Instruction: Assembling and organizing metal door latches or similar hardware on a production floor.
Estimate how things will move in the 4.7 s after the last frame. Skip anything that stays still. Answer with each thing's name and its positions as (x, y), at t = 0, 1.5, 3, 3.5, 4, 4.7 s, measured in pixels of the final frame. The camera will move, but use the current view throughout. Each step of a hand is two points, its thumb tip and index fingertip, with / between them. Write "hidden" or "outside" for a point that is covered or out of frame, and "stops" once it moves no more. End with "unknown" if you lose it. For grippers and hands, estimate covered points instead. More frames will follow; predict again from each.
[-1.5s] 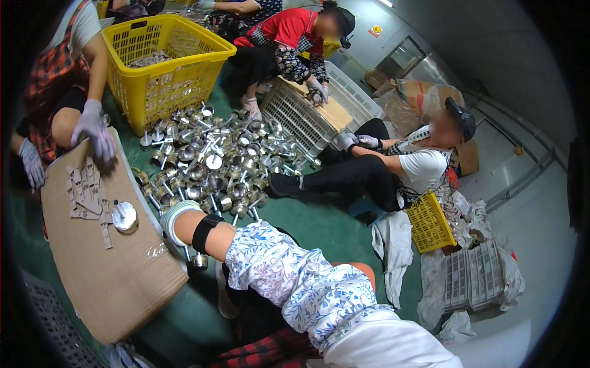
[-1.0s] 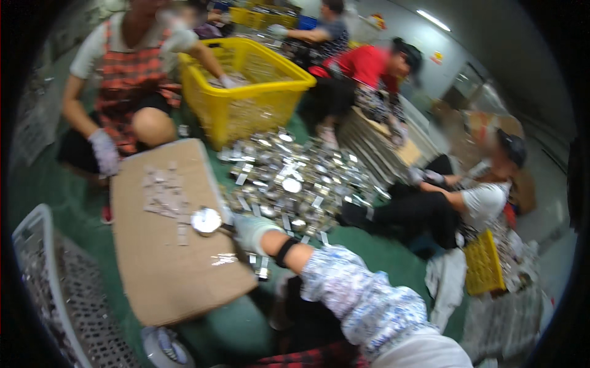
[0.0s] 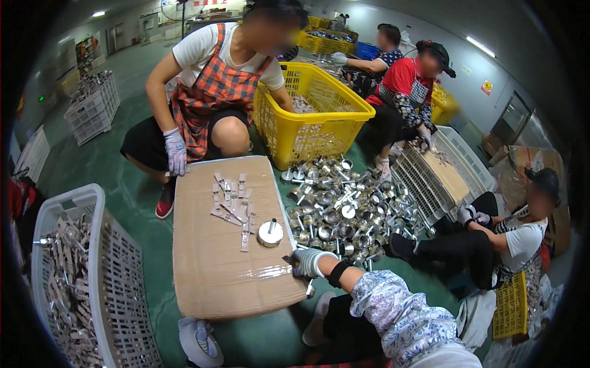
left hand: (205, 327)/(208, 328) (205, 327)/(209, 331) (247, 319)/(241, 315) (247, 316)/(242, 314) (246, 316)/(238, 315) (235, 329)/(229, 324)

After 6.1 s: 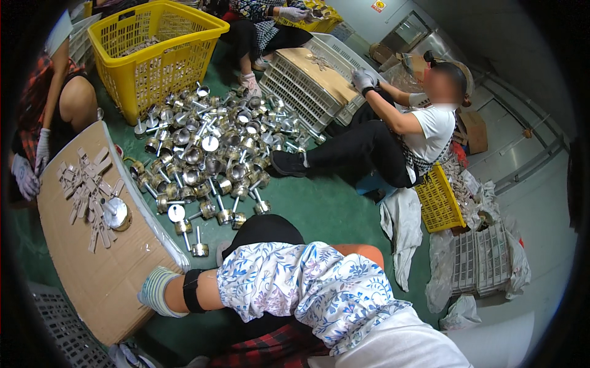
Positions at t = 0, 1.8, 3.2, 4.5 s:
left hand: (125, 348)/(122, 348) (113, 347)/(121, 350) (125, 346)/(120, 344) (132, 349)/(122, 342)

